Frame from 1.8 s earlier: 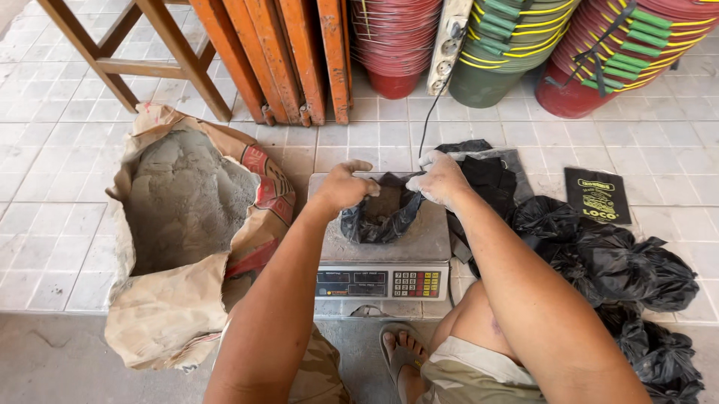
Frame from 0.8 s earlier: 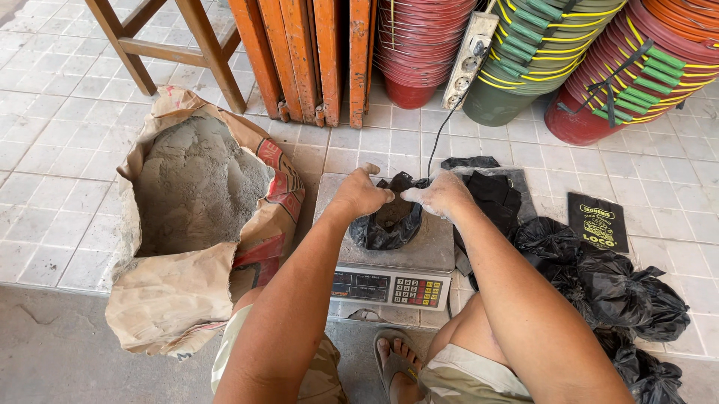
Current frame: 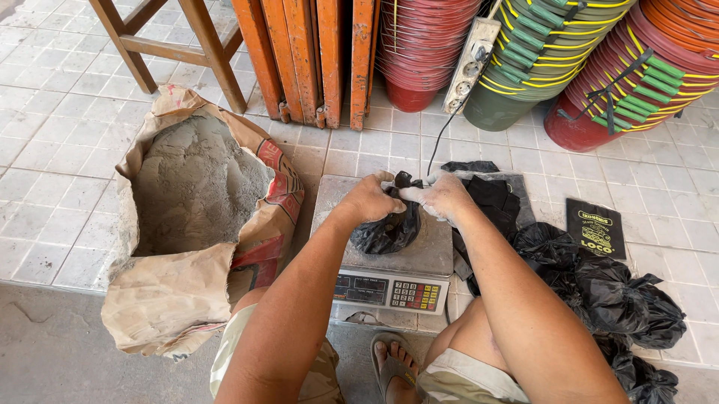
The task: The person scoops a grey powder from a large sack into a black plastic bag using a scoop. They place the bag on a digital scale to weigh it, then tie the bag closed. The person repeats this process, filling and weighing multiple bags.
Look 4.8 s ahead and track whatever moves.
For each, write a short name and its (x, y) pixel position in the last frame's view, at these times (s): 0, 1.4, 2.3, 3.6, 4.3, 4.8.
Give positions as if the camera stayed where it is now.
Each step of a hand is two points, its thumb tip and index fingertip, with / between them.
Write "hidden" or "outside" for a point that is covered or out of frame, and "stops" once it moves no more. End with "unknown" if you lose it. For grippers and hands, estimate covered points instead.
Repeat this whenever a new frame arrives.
black plastic bag of powder: (386, 224) (193, 221) (168, 224) (155, 240) (167, 236) (167, 231)
grey scoop cup: hidden (240, 235) (244, 224) (67, 224) (226, 197) (222, 187)
left hand: (405, 210)/(392, 184) (142, 214)/(140, 201) (124, 237)/(126, 223) (105, 210)/(116, 208) (73, 224)/(101, 221) (78, 221)/(102, 217)
right hand: (402, 194)/(425, 185) (217, 176)/(223, 180) (243, 227)/(253, 213) (141, 234)/(118, 189) (244, 208)/(243, 178) (241, 222)/(254, 201)

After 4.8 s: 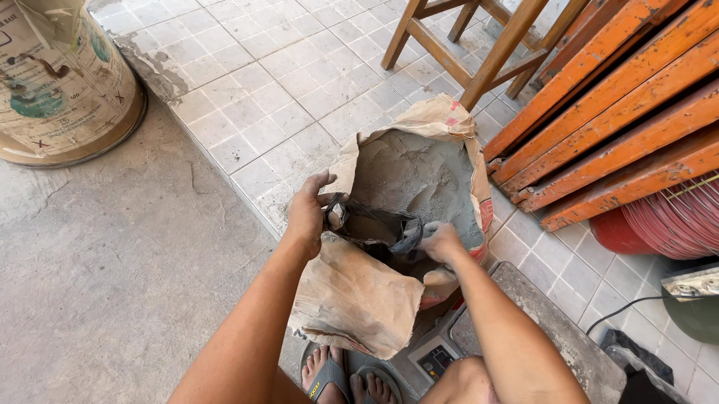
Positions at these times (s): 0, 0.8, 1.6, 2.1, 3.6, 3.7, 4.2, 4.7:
black plastic bag of powder: (376, 229) (379, 228) (382, 226) (377, 228) (492, 236) (526, 259) (594, 367) (572, 377)
grey scoop cup: (436, 218) (451, 207) (449, 189) (412, 194) (449, 293) (449, 293) hidden hidden
left hand: (327, 174)/(335, 177) (338, 172)/(343, 177) (350, 171)/(350, 178) (351, 171)/(350, 179) (510, 173)/(512, 146) (559, 189)/(558, 166) (627, 319)/(620, 300) (614, 353)/(598, 325)
right hand: (405, 243)/(422, 229) (440, 221)/(472, 192) (436, 201)/(476, 171) (406, 208)/(444, 173) (564, 206)/(562, 213) (601, 231)/(603, 237) (647, 361)/(657, 364) (624, 388)/(638, 366)

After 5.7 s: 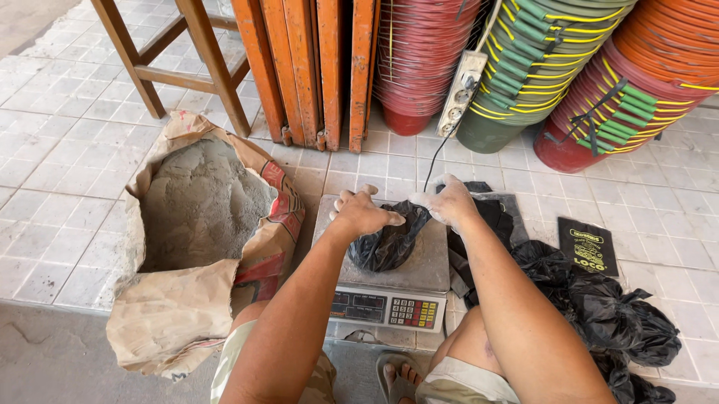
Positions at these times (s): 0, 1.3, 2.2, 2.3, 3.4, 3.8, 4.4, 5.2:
left hand: (408, 223)/(373, 194) (409, 213)/(376, 188) (383, 212)/(378, 212) (379, 205)/(375, 205) (389, 219)/(390, 213) (382, 215)/(384, 215) (371, 204)/(367, 209) (384, 210)/(375, 213)
right hand: (413, 199)/(430, 189) (409, 210)/(426, 198) (413, 218)/(422, 203) (408, 206)/(414, 201) (392, 208)/(391, 209) (395, 209)/(388, 204) (394, 259)/(401, 258) (382, 269)/(388, 212)

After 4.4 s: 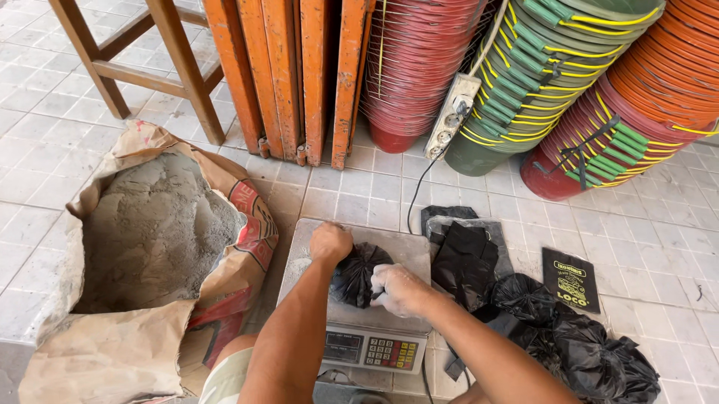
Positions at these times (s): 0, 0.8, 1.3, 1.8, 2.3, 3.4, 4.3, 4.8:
left hand: (348, 230)/(344, 234) (361, 242)/(351, 242) (358, 245)/(353, 246) (358, 248)/(355, 246) (358, 250)/(354, 245) (371, 249)/(358, 246) (367, 244)/(363, 240) (356, 257)/(361, 229)
right hand: (368, 298)/(377, 297) (354, 314)/(365, 246) (349, 305)/(361, 249) (350, 305)/(362, 251) (349, 306)/(361, 251) (368, 303)/(361, 298) (368, 259)/(373, 262) (357, 253)/(359, 253)

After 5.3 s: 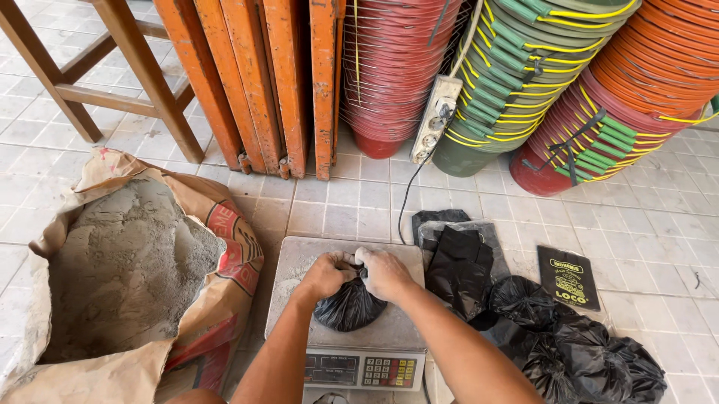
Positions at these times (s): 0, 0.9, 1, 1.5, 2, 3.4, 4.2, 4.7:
black plastic bag of powder: (349, 301) (349, 295) (346, 294) (347, 284) (446, 266) outside outside hidden
left hand: (353, 274)/(356, 265) (331, 253)/(328, 259) (336, 252)/(319, 255) (335, 260)/(321, 276) (431, 228)/(427, 233) (671, 401)/(651, 390) (670, 402)/(648, 394) (604, 329)/(571, 312)
right hand: (361, 275)/(357, 257) (348, 299)/(356, 280) (344, 305)/(349, 267) (351, 265)/(351, 259) (462, 250)/(460, 246) outside outside (642, 362)/(639, 358)

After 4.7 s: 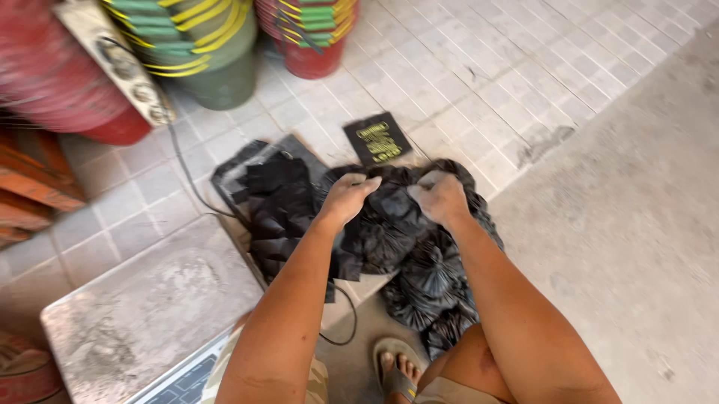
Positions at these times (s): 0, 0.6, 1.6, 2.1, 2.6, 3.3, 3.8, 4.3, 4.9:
empty black plastic bag: (346, 254) (346, 254) (310, 219) (365, 197) (356, 190) (188, 175) outside outside outside
left hand: (380, 180)/(363, 178) (265, 194)/(256, 195) (277, 198)/(267, 193) (298, 226)/(300, 223) (320, 230)/(318, 210) (116, 179)/(133, 186) outside outside outside
right hand: (412, 188)/(417, 183) (318, 215)/(320, 199) (289, 179)/(303, 178) (383, 164)/(397, 164) (360, 164)/(373, 168) (212, 172)/(248, 179) outside/(26, 234) outside outside

